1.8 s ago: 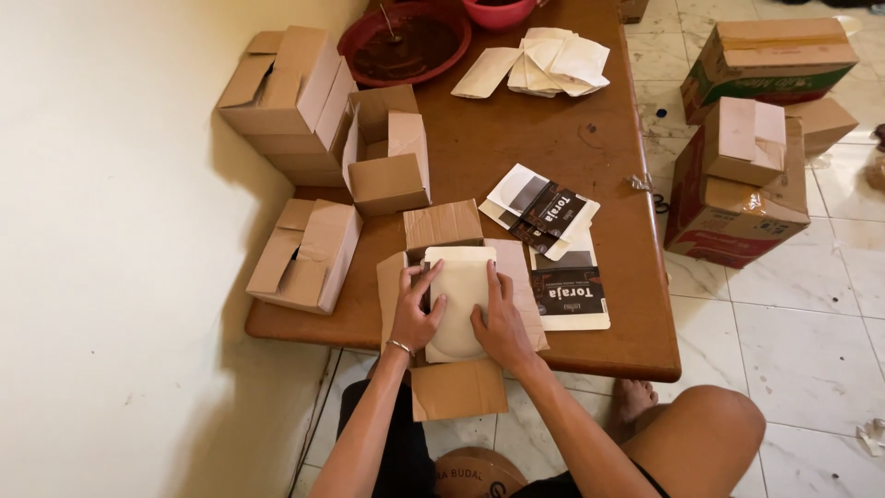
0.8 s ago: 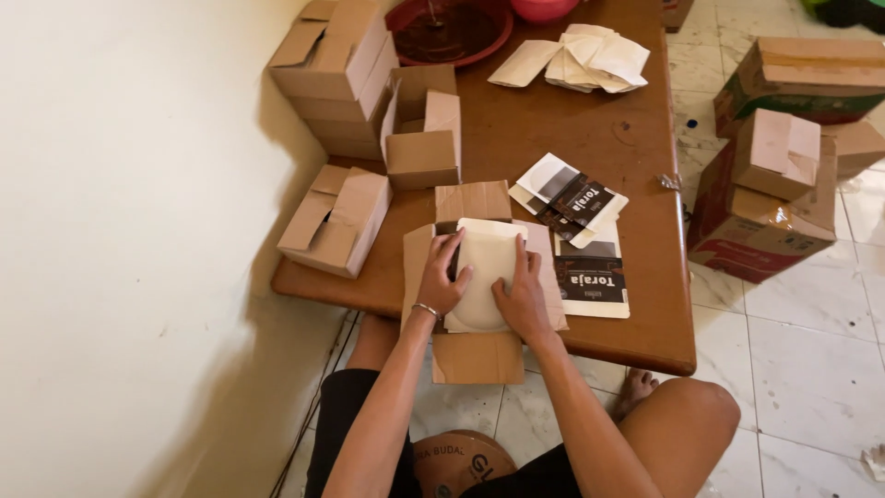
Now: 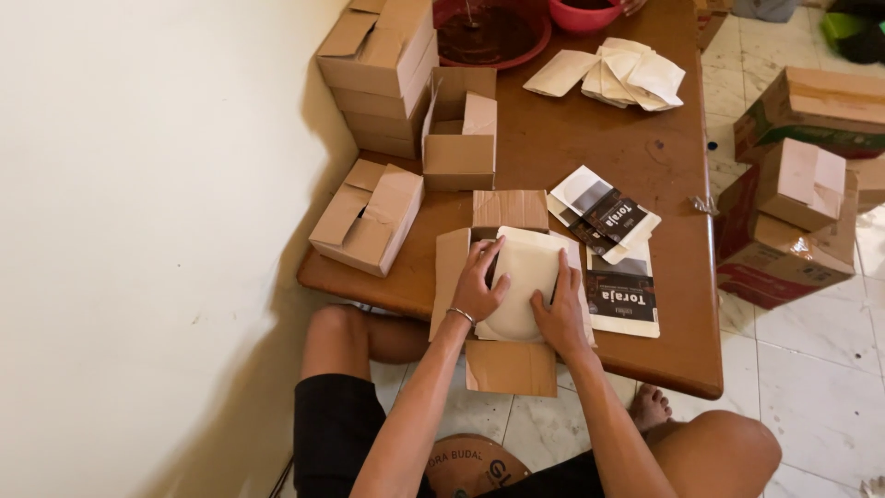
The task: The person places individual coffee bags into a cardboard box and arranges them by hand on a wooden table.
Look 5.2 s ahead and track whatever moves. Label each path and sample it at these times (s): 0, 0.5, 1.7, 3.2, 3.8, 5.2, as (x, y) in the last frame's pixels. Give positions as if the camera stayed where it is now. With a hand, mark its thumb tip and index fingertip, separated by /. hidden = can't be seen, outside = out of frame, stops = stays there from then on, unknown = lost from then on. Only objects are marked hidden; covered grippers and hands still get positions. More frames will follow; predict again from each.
cream paper coffee bag: (523, 285) (524, 283) (520, 273) (519, 275) (511, 273) (524, 314)
flat dark Toraja coffee carton: hidden hidden (524, 263) (523, 265) (516, 264) (558, 280)
left hand: (507, 279)/(506, 238) (511, 284)/(511, 242) (520, 282)/(518, 241) (521, 288)/(524, 242) (508, 274)/(504, 240) (539, 277)/(551, 261)
right hand: (538, 295)/(562, 247) (534, 296)/(556, 249) (533, 293)/(547, 247) (531, 291)/(536, 247) (527, 289)/(536, 246) (555, 309)/(590, 282)

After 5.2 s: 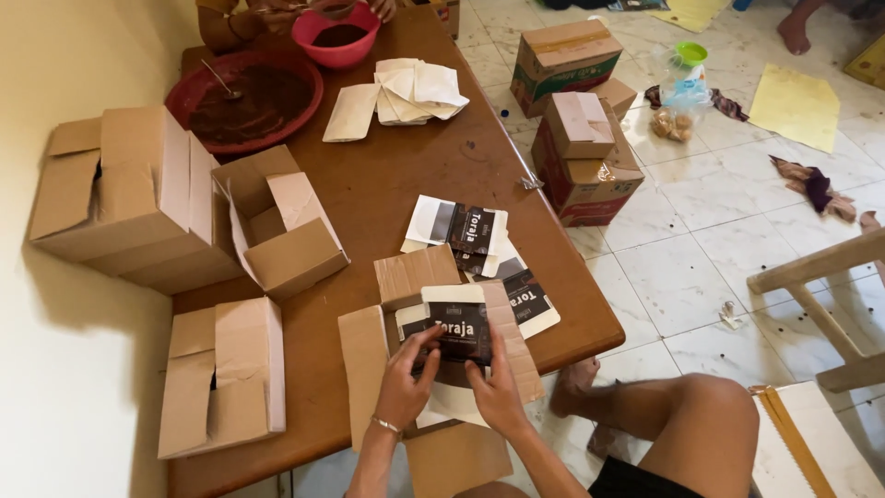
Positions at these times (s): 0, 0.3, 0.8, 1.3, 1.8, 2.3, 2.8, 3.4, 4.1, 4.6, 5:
flat dark Toraja coffee carton: (458, 340) (442, 349) (437, 351) (433, 345) (434, 344) (431, 344) (431, 344) (442, 344) (439, 344) stops
left hand: (439, 354)/(441, 329) (419, 358)/(398, 323) (414, 355)/(398, 320) (416, 349)/(397, 318) (411, 351)/(402, 319) (419, 348)/(401, 311) (415, 353)/(401, 318) (426, 360)/(405, 309) (423, 359)/(402, 311) (418, 360)/(395, 311) (417, 362)/(394, 313)
right hand: (470, 367)/(486, 321) (461, 359)/(484, 310) (457, 357)/(473, 311) (450, 355)/(465, 307) (449, 356)/(455, 312) (446, 352)/(458, 306) (442, 354)/(453, 306) (451, 358)/(468, 301) (452, 356)/(462, 297) (444, 360)/(459, 300) (445, 362)/(459, 304)

